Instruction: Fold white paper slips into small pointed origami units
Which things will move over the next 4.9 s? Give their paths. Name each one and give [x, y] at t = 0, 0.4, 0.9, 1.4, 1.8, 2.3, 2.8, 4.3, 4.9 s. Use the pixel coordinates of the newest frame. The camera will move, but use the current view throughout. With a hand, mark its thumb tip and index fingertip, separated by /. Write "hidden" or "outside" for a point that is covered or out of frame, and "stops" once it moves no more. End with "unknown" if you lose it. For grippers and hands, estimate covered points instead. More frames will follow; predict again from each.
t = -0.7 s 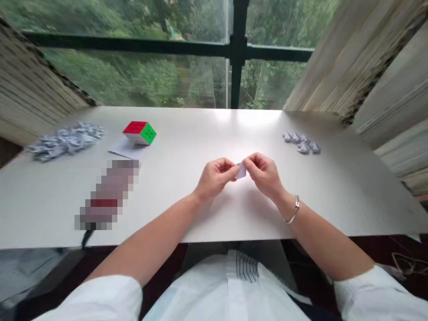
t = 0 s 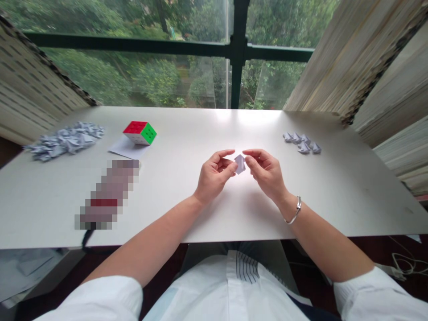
small folded white origami unit: [239, 164] [239, 165] [239, 171] [238, 175] [238, 176] [236, 173] [235, 174] [235, 164] [237, 160]
left hand: [239, 166]/[234, 154] [237, 163]/[234, 161] [239, 166]/[237, 166] [241, 168]/[238, 169] [242, 169]/[238, 170] [239, 165]/[236, 168] [239, 165]/[235, 167] [236, 164]/[234, 160] [241, 170]/[237, 158]
right hand: [246, 158]/[245, 157] [242, 162]/[243, 165] [240, 164]/[243, 170] [238, 166]/[244, 172] [238, 167]/[245, 173] [237, 169]/[242, 174] [235, 169]/[241, 175] [238, 174]/[235, 173] [239, 167]/[243, 169]

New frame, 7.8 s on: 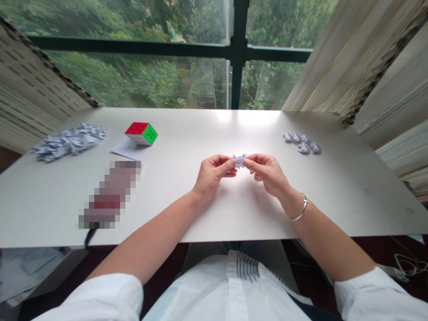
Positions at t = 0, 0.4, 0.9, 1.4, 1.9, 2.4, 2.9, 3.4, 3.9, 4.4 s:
left hand: [237, 161]/[234, 162] [238, 162]/[235, 164] [233, 160]/[229, 168] [235, 162]/[234, 156] [233, 159]/[230, 153] [234, 162]/[231, 153] [236, 165]/[233, 156] [237, 165]/[234, 158] [238, 169]/[233, 162] [239, 171]/[235, 164]
right hand: [243, 161]/[244, 165] [241, 162]/[246, 168] [233, 175]/[236, 162] [236, 168]/[243, 161] [243, 161]/[241, 166] [245, 160]/[244, 165] [244, 162]/[244, 167] [241, 163]/[244, 168] [240, 165]/[246, 171] [237, 169]/[245, 173]

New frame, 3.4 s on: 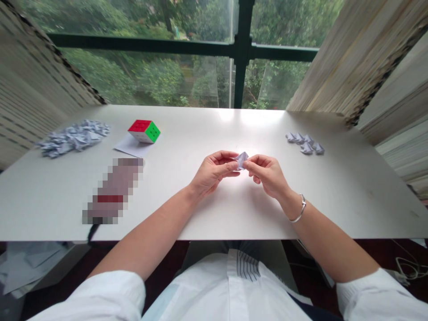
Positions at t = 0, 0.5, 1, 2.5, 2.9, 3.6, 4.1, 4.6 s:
small folded white origami unit: [242, 160] [243, 162] [241, 164] [239, 168] stops
left hand: [239, 165]/[236, 158] [240, 168]/[235, 161] [241, 170]/[237, 163] stops

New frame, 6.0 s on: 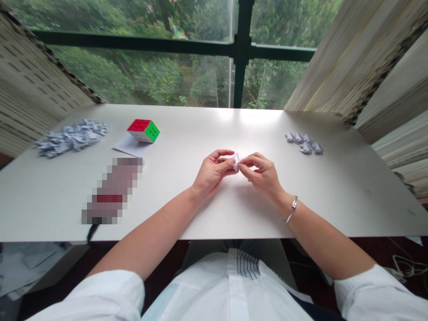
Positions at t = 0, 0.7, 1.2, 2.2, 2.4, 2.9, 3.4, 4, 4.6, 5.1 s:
right hand: [239, 166]/[239, 168] [239, 166]/[237, 166] [240, 166]/[237, 165] [245, 161]/[243, 165] [245, 161]/[243, 165] [243, 161]/[242, 165] [245, 158]/[245, 163] [243, 159]/[244, 165] [242, 163]/[243, 167] [245, 160]/[245, 164]

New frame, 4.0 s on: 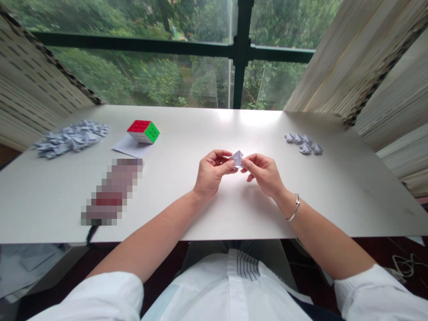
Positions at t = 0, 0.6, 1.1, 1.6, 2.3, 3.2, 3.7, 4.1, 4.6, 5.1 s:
small folded white origami unit: [237, 160] [238, 162] [239, 159] [238, 162] [238, 163] [238, 164] [233, 162] [233, 161] [272, 139] [315, 159]
left hand: [238, 162]/[231, 155] [238, 160]/[237, 162] [236, 159]/[234, 161] [237, 159]/[235, 159] [238, 160]/[235, 160] [237, 160]/[235, 162] [232, 159]/[230, 158] stops
right hand: [243, 160]/[243, 165] [241, 164]/[242, 168] [244, 161]/[244, 165] [242, 164]/[242, 167] [242, 161]/[241, 163] [239, 162]/[240, 165] [238, 169]/[236, 166] [240, 167]/[237, 167] [279, 142]/[277, 143] [323, 162]/[322, 161]

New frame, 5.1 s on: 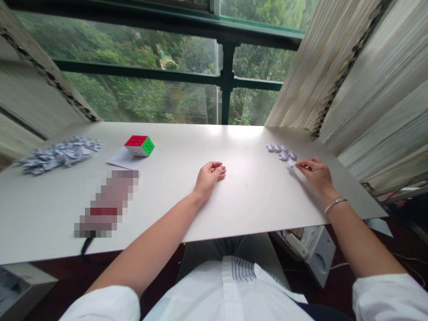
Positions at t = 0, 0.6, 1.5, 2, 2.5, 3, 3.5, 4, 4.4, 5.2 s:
white paper slip: hidden hidden hidden [122, 158] [101, 153] [75, 147] [146, 160] [225, 166] [228, 168] [228, 173]
right hand: [298, 166]/[297, 165] [276, 166]/[273, 165] [208, 169]/[207, 171] [165, 159]/[167, 154] [137, 156]/[142, 141] [137, 158]/[143, 140] [159, 150]/[160, 159] [228, 167]/[227, 165] [238, 170]/[235, 167] [229, 165]/[232, 169]

